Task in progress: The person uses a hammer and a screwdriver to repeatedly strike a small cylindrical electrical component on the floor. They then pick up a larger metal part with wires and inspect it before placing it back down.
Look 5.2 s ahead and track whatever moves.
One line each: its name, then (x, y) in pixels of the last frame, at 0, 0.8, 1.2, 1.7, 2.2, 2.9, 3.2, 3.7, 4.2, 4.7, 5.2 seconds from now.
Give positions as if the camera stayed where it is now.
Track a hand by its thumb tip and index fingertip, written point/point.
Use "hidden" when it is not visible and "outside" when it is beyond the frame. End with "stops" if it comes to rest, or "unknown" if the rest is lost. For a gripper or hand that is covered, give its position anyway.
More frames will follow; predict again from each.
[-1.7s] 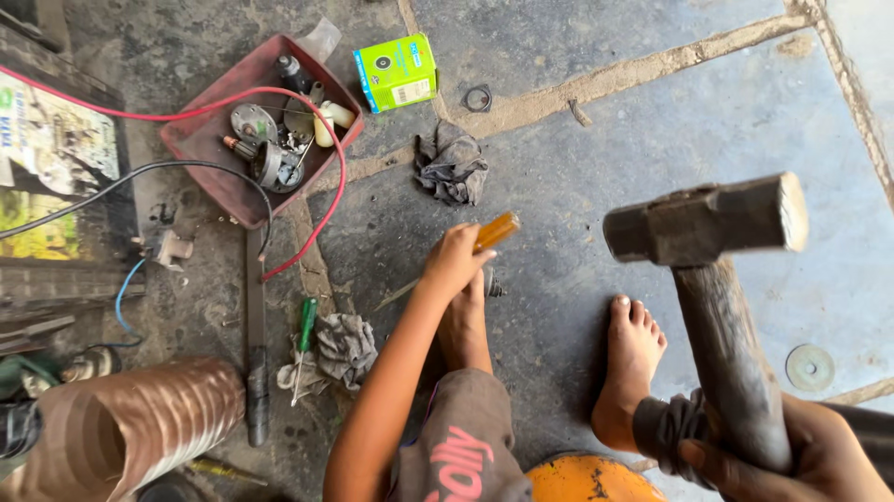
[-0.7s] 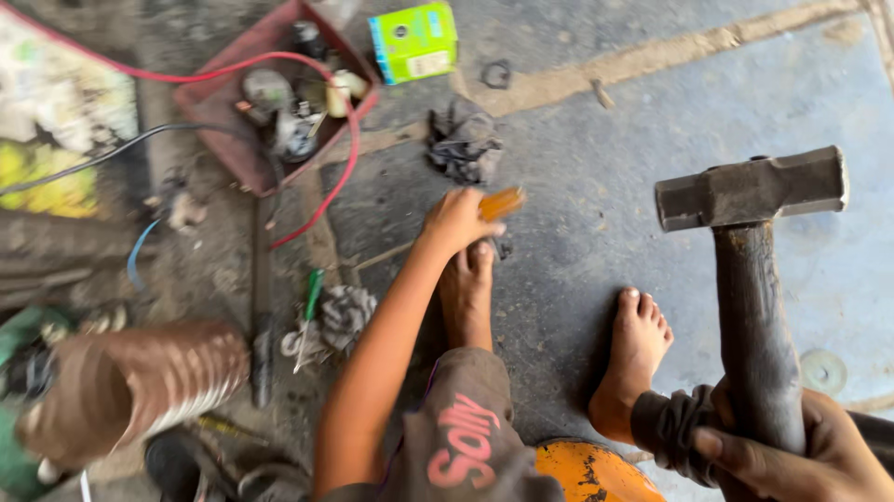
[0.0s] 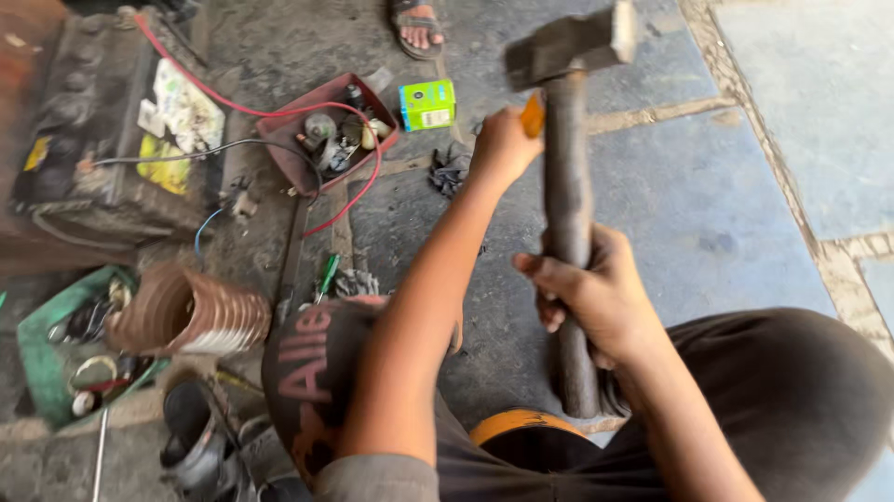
sledge hammer with wooden handle: (567, 174) (574, 191) (593, 193) (606, 192) (608, 198) (653, 217) (663, 202) (661, 211) (597, 190) (543, 199) (568, 200)
orange-handled flat screwdriver: (517, 128) (478, 189) (472, 188) (475, 185) (495, 179) (435, 225) (433, 237) (450, 225) (491, 152) (472, 199) (480, 205)
left hand: (555, 139)/(531, 127) (505, 183)/(481, 187) (500, 183)/(478, 185) (500, 182)/(477, 188) (506, 185)/(506, 175) (469, 253)/(465, 231) (472, 259)/(461, 239) (479, 245)/(475, 234) (517, 145)/(495, 135) (485, 192)/(471, 184) (493, 200)/(482, 188)
right hand: (532, 262)/(551, 256) (538, 243)/(557, 243) (550, 237)/(570, 237) (560, 239)/(579, 240) (566, 265)/(588, 261) (607, 343)/(621, 335) (613, 336)/(631, 330) (612, 332)/(637, 335) (557, 250)/(574, 255) (519, 249)/(541, 244) (535, 235)/(554, 231)

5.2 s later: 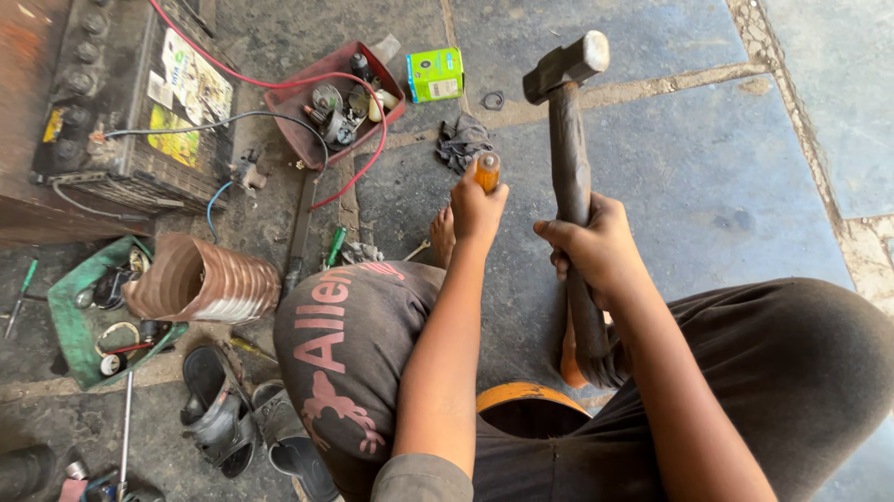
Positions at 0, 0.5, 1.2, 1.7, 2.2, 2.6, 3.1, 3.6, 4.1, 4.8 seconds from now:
sledge hammer with wooden handle: (573, 188) (565, 183) (566, 172) (498, 215) (531, 205) (541, 203) (567, 205) (567, 199) (584, 195) (667, 207)
orange-handled flat screwdriver: (483, 188) (472, 187) (487, 190) (508, 203) (484, 188) (490, 187) (461, 178) (498, 187) (489, 153) (453, 228)
left hand: (497, 184)/(486, 171) (486, 183)/(476, 174) (503, 186)/(493, 180) (512, 196)/(503, 195) (501, 184)/(494, 170) (506, 185)/(496, 176) (477, 174)/(469, 172) (512, 186)/(504, 173) (511, 160)/(505, 166) (480, 230)/(481, 228)
right hand: (537, 226)/(557, 220) (534, 221)/(551, 216) (539, 240)/(562, 230) (512, 282)/(524, 264) (519, 261)/(538, 252) (525, 256)/(540, 244) (536, 249)/(556, 245) (537, 244)/(558, 240) (548, 252)/(570, 248) (606, 290)/(625, 297)

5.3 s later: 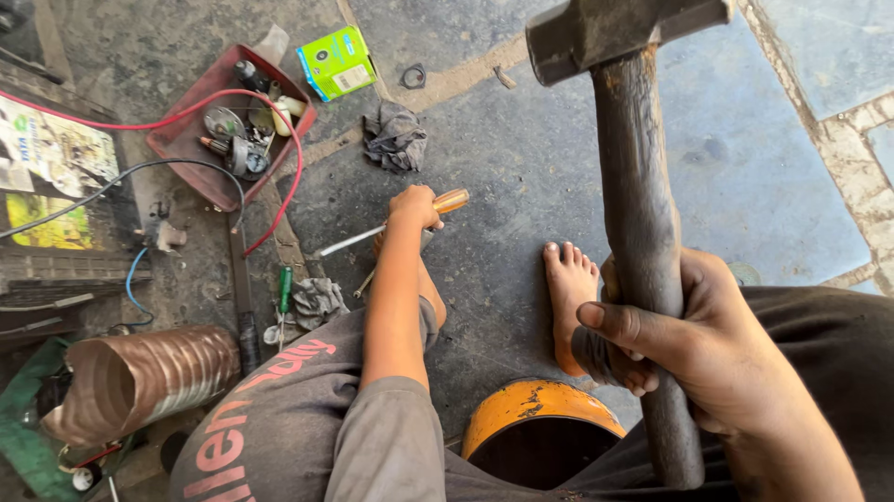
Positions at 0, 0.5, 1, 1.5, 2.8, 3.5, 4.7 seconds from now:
sledge hammer with wooden handle: (640, 195) (621, 205) (604, 203) (572, 199) (556, 220) (549, 213) (517, 230)
orange-handled flat screwdriver: (401, 223) (412, 227) (427, 208) (429, 166) (437, 205) (443, 207) (445, 196)
left hand: (441, 228)/(431, 207) (443, 225)/(442, 219) (467, 192)/(454, 177) (444, 157)/(426, 141) (458, 204)/(442, 200) (459, 201)/(447, 206) (465, 194)/(452, 193)
right hand: (591, 318)/(618, 318) (575, 316)/(600, 314) (560, 311)/(569, 298) (538, 277)/(558, 270) (520, 285)/(544, 276) (519, 281)/(540, 270) (510, 274)/(526, 263)

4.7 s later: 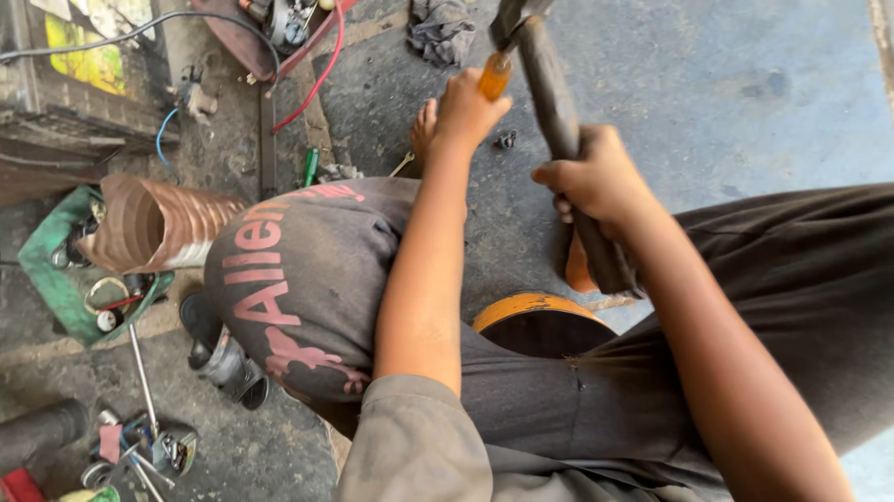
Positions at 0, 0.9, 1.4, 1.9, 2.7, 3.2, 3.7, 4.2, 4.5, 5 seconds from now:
sledge hammer with wooden handle: (557, 119) (553, 134) (555, 127) (530, 121) (564, 118) (550, 130) (541, 110) (554, 79) (608, 39) (775, 60)
orange-handled flat screwdriver: (482, 98) (487, 92) (463, 92) (483, 88) (491, 95) (483, 84) (487, 91) (481, 92) (488, 88) (460, 86)
left hand: (503, 98)/(490, 96) (504, 93)/(487, 84) (498, 94)/(477, 81) (503, 83)/(487, 74) (507, 93)/(493, 81) (505, 92)/(488, 80) (506, 97)/(492, 83) (499, 94)/(480, 85) (502, 92)/(486, 86) (487, 79)/(461, 79)
right hand: (542, 164)/(560, 157) (550, 192)/(562, 172) (541, 177)/(555, 172) (532, 184)/(546, 170) (556, 173)/(571, 171) (547, 188)/(563, 182) (523, 178)/(544, 163) (532, 151)/(556, 143) (556, 122)/(581, 128) (741, 38)/(748, 53)

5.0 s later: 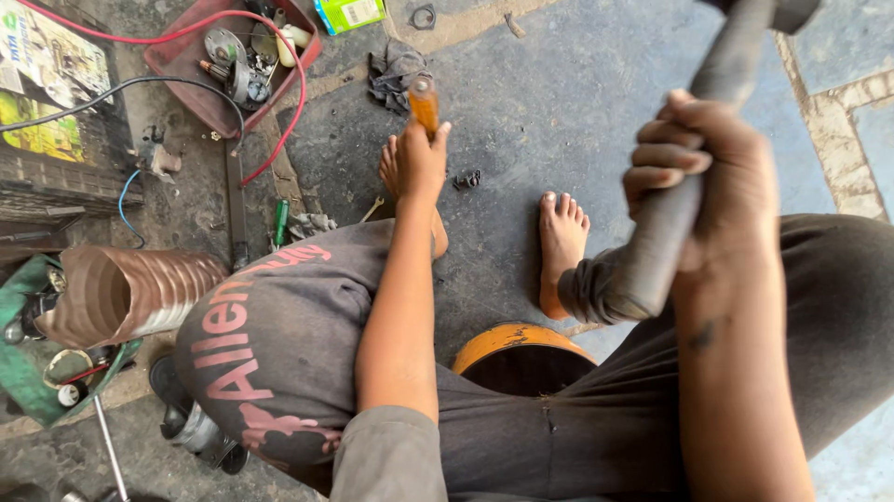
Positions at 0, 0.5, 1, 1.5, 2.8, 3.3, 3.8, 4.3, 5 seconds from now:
sledge hammer with wooden handle: (705, 119) (641, 175) (671, 174) (668, 173) (547, 136) (534, 162) (534, 148) (545, 95) (519, 166)
orange-handled flat screwdriver: (425, 132) (374, 137) (431, 118) (432, 127) (428, 112) (451, 114) (459, 112) (456, 126) (444, 134)
left hand: (450, 126)/(425, 126) (351, 85)/(368, 115) (457, 99)/(442, 115) (459, 118)/(436, 125) (449, 114)/(417, 107) (465, 115)/(438, 103) (467, 121)/(444, 101) (470, 128)/(441, 109) (464, 131)/(432, 116)
right hand: (674, 100)/(682, 112) (634, 127)/(640, 146) (671, 116)/(680, 139) (669, 125)/(678, 148) (509, 188)/(536, 180) (505, 198)/(517, 186) (520, 198)/(541, 205) (505, 171)/(532, 183) (491, 201)/(514, 206)

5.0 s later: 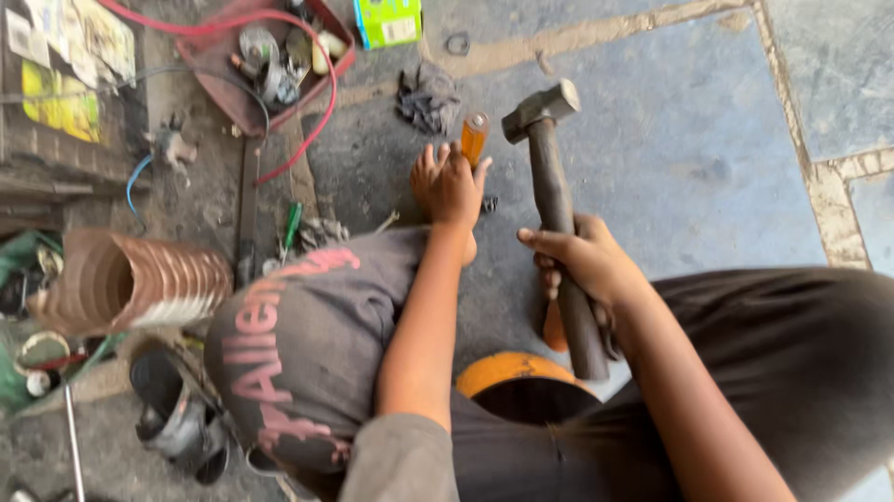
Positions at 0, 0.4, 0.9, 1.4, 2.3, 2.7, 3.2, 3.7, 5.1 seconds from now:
sledge hammer with wooden handle: (553, 202) (672, 212) (624, 279) (625, 274) (668, 260) (648, 276) (626, 277) (626, 265) (638, 273)
orange-handled flat screwdriver: (468, 160) (478, 111) (481, 142) (425, 176) (440, 168) (464, 112) (473, 180) (444, 194) (432, 122)
small cylindrical electrical component: hidden hidden hidden (444, 211) (459, 195) (469, 185) (474, 203) (457, 200) (466, 168)
left hand: (488, 160)/(458, 142) (506, 112)/(480, 102) (500, 143)/(507, 133) (450, 194)/(449, 185) (466, 185)/(467, 174) (488, 103)/(469, 98) (498, 164)/(480, 159) (460, 155)/(441, 161) (453, 106)/(418, 97)
right hand: (522, 233)/(543, 240) (628, 277)/(633, 225) (610, 339)/(598, 295) (631, 386)/(620, 325) (674, 349)/(633, 291) (634, 311)/(606, 268) (616, 321)/(585, 284) (624, 330)/(592, 288) (629, 329)/(600, 287)

